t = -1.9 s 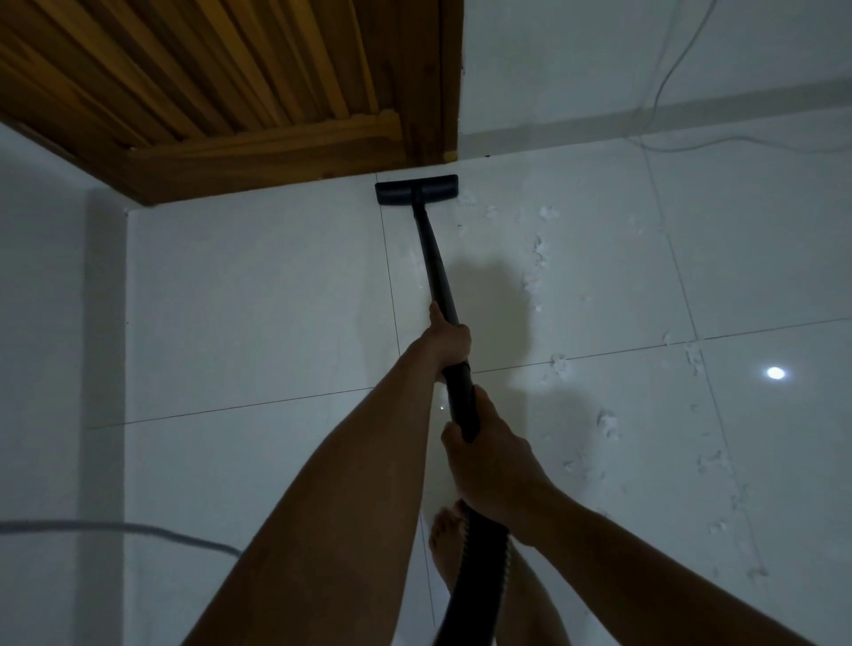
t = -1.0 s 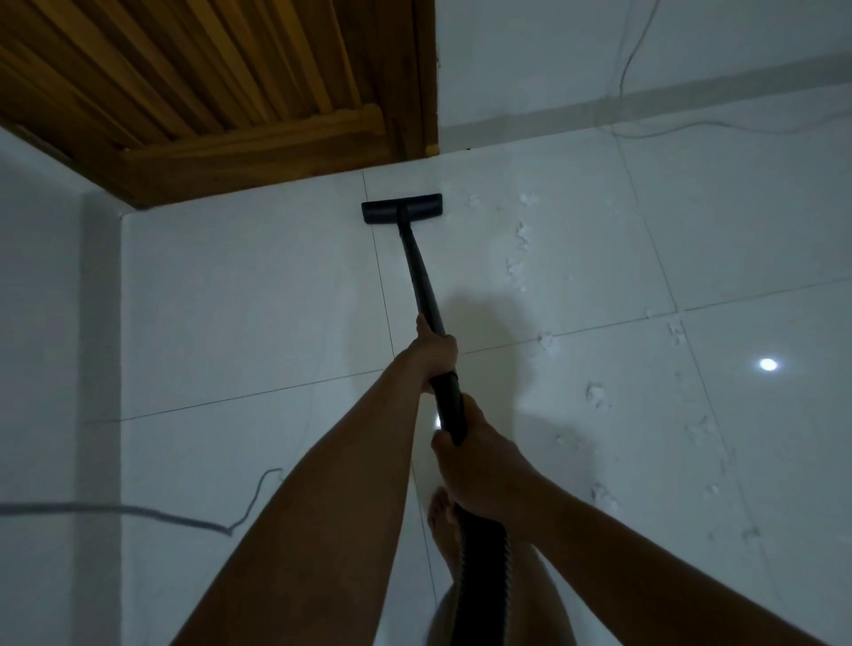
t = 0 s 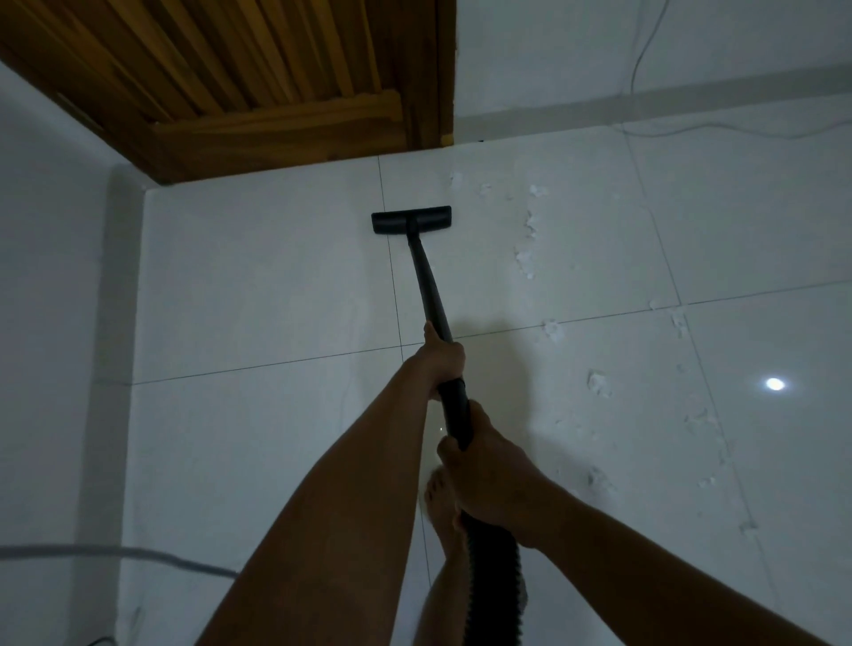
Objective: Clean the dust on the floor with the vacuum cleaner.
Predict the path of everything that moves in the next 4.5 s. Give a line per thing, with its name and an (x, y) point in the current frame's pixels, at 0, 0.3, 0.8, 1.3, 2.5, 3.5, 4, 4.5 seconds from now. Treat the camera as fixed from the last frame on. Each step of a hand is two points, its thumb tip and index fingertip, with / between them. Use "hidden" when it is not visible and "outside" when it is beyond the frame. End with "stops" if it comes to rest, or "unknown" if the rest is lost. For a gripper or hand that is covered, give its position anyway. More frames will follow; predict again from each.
black vacuum wand with floor nozzle and hose: (434, 312) (429, 268) (423, 225) (415, 185) (469, 328) (570, 578) outside outside
left hand: (457, 347)/(427, 320) (449, 304)/(422, 281) (441, 262)/(417, 242) (431, 226)/(415, 210) (488, 366)/(456, 334) (579, 590)/(535, 535) outside outside
right hand: (445, 438)/(453, 398) (437, 374)/(448, 339) (426, 314)/(436, 285) (413, 259)/(421, 243) (493, 461)/(495, 414) outside outside outside

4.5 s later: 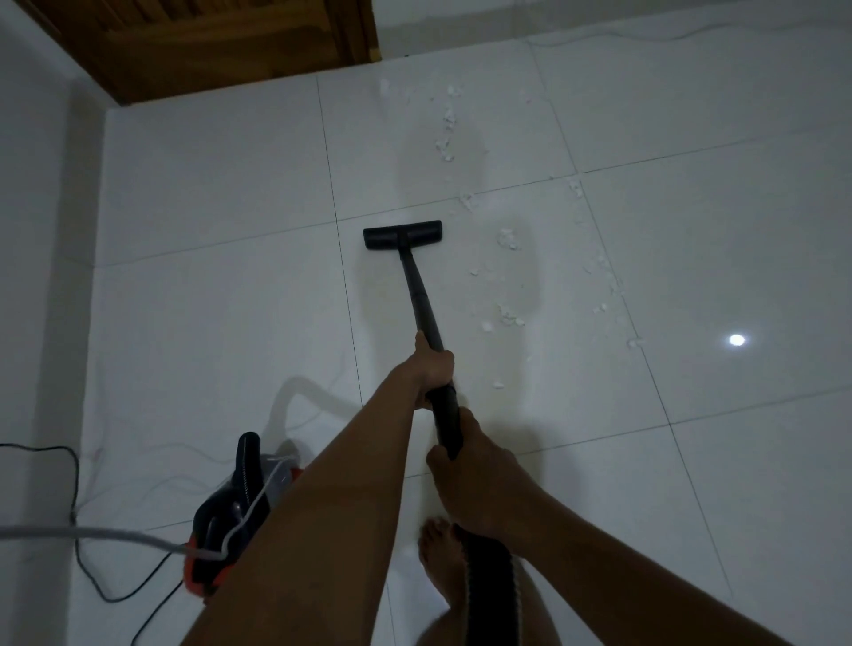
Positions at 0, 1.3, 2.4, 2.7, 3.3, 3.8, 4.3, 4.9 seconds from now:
black vacuum wand with floor nozzle and hose: (426, 321) (431, 216) (396, 120) (396, 113) (391, 97) (388, 79) (383, 62) outside
left hand: (449, 361)/(422, 332) (448, 255)/(425, 240) (417, 163)/(398, 155) (416, 156)/(395, 146) (410, 133)/(389, 127) (407, 117)/(387, 110) (401, 101)/(381, 94) (384, 33)/(373, 39)
right hand: (436, 440)/(451, 400) (440, 299)/(452, 274) (394, 174)/(405, 167) (394, 167)/(404, 159) (388, 151)/(402, 142) (384, 131)/(397, 121) (378, 110)/(393, 98) outside/(358, 7)

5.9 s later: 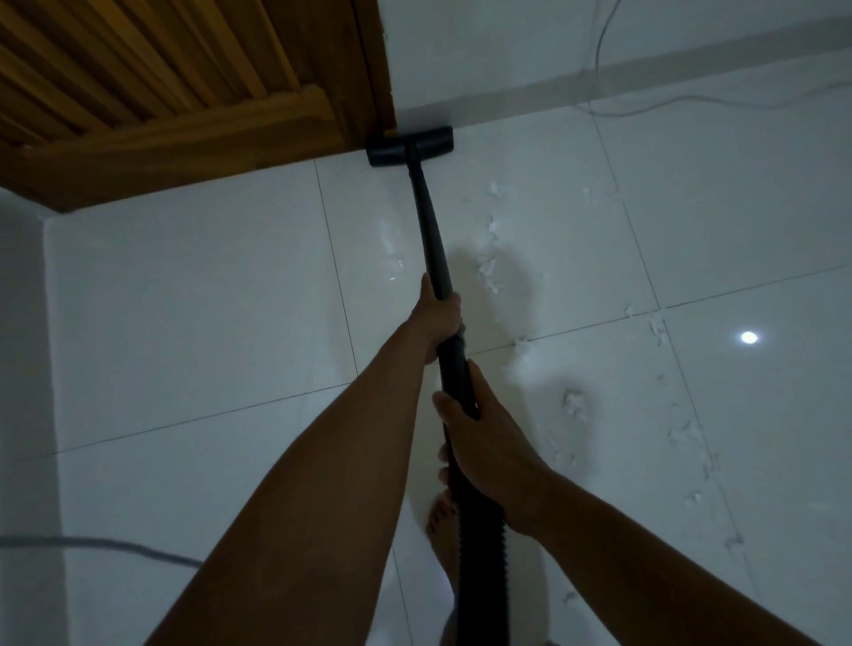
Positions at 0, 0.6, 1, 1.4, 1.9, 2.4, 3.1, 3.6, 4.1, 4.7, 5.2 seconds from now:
black vacuum wand with floor nozzle and hose: (437, 268) (461, 364) (511, 508) outside outside outside outside outside outside outside outside
left hand: (455, 299)/(427, 272) (476, 384)/(440, 354) (522, 506)/(479, 463) outside/(516, 617) outside outside outside outside outside outside outside
right hand: (436, 391)/(451, 353) (477, 528)/(480, 475) outside outside outside outside outside outside outside outside outside

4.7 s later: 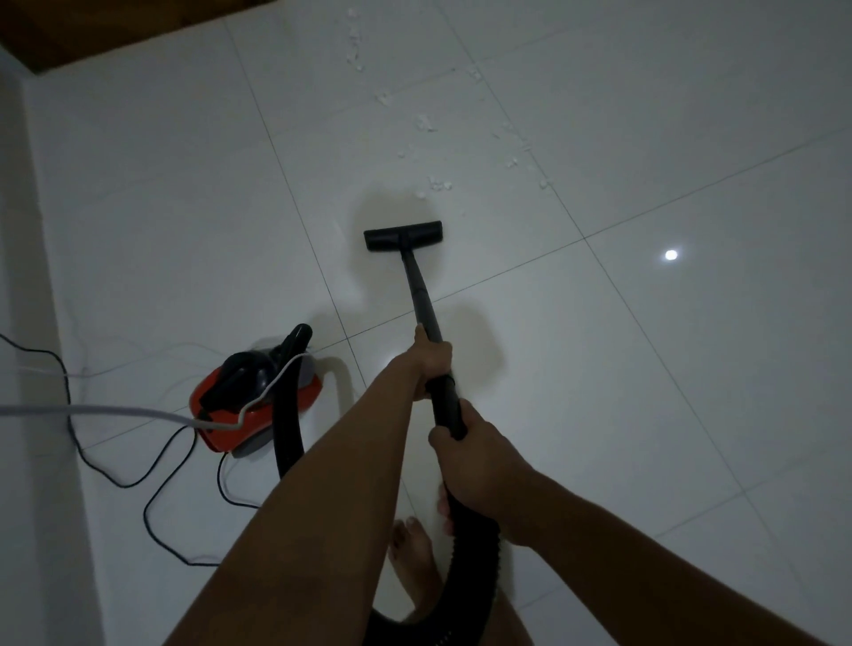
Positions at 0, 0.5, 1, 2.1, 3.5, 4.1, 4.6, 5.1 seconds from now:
black vacuum wand with floor nozzle and hose: (427, 317) (394, 372) (440, 425) (470, 311) (497, 193) (478, 148) (484, 132) (480, 98)
red and black vacuum cleaner body: (253, 396) (253, 396) (253, 396) (265, 400) (275, 387) (273, 379) stops
left hand: (449, 352)/(427, 331) (418, 406)/(397, 374) (458, 453)/(435, 414) (488, 350)/(461, 326) (511, 234)/(479, 222) (492, 188)/(462, 179) (504, 175)/(472, 169) (498, 136)/(468, 135)
right hand: (435, 427)/(438, 401) (397, 506)/(405, 470) (433, 587)/(447, 534) (480, 424)/(486, 397) (536, 257)/(534, 239) (509, 202)/(507, 190) (526, 186)/(519, 173) (521, 139)/(514, 133)

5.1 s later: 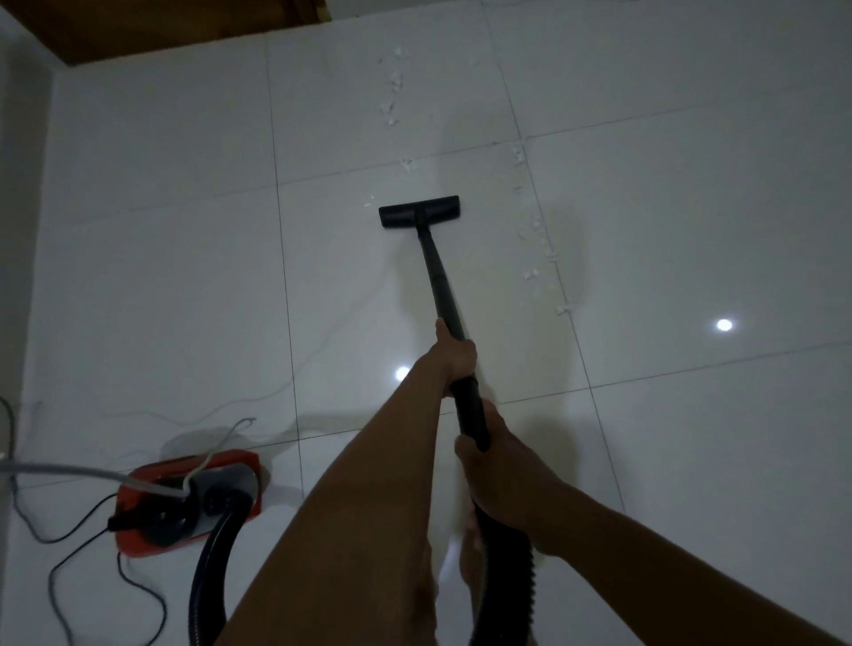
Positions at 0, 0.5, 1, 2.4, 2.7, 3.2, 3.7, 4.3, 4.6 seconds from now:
black vacuum wand with floor nozzle and hose: (447, 309) (442, 317) (402, 415) (374, 351) (372, 325) (380, 275) (389, 221) (388, 165) (386, 125)
left hand: (469, 344)/(441, 318) (465, 352)/(433, 322) (430, 445)/(398, 405) (401, 387)/(380, 350) (397, 363)/(376, 327) (405, 316)/(381, 285) (411, 264)/(388, 240) (413, 212)/(391, 194) (408, 172)/(387, 158)
right hand: (458, 433)/(466, 393) (450, 443)/(459, 402) (391, 590)/(408, 527) (355, 483)/(379, 439) (350, 447)/(371, 411) (368, 383)/(384, 348) (384, 312)/(396, 283) (377, 243)/(385, 228) (373, 197)/(390, 178)

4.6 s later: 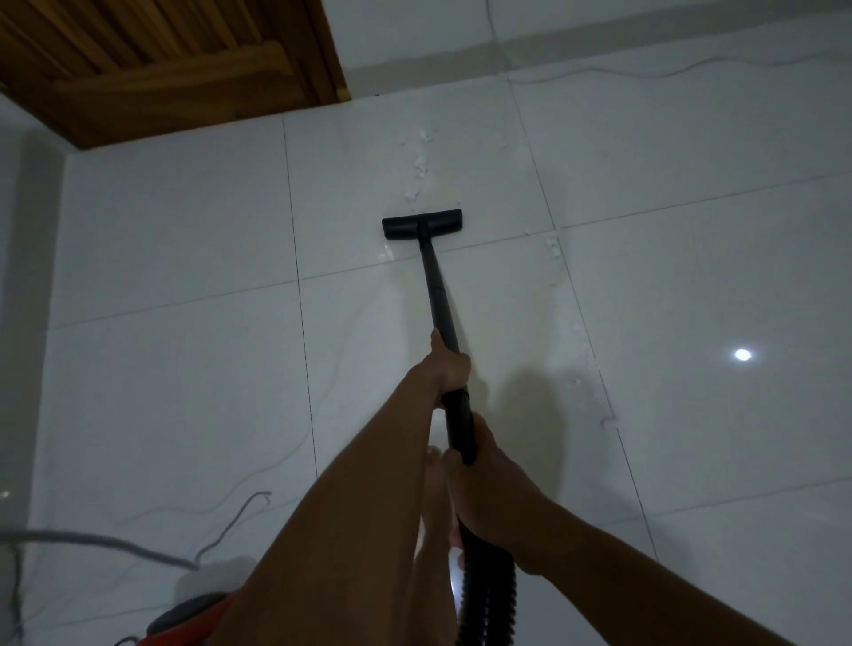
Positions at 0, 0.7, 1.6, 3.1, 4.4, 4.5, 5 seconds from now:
black vacuum wand with floor nozzle and hose: (442, 320) (426, 226) (423, 189) (406, 130) (436, 408) (437, 430) (424, 541)
left hand: (463, 358)/(435, 328) (445, 269)/(419, 247) (441, 226)/(415, 209) (424, 182)/(411, 181) (458, 442)/(428, 403) (459, 464)/(426, 418) (452, 547)/(427, 506)
right hand: (443, 454)/(454, 406) (421, 324)/(433, 294) (419, 269)/(444, 246) (395, 173)/(402, 174) (439, 577)/(440, 531) (446, 611)/(449, 548) outside

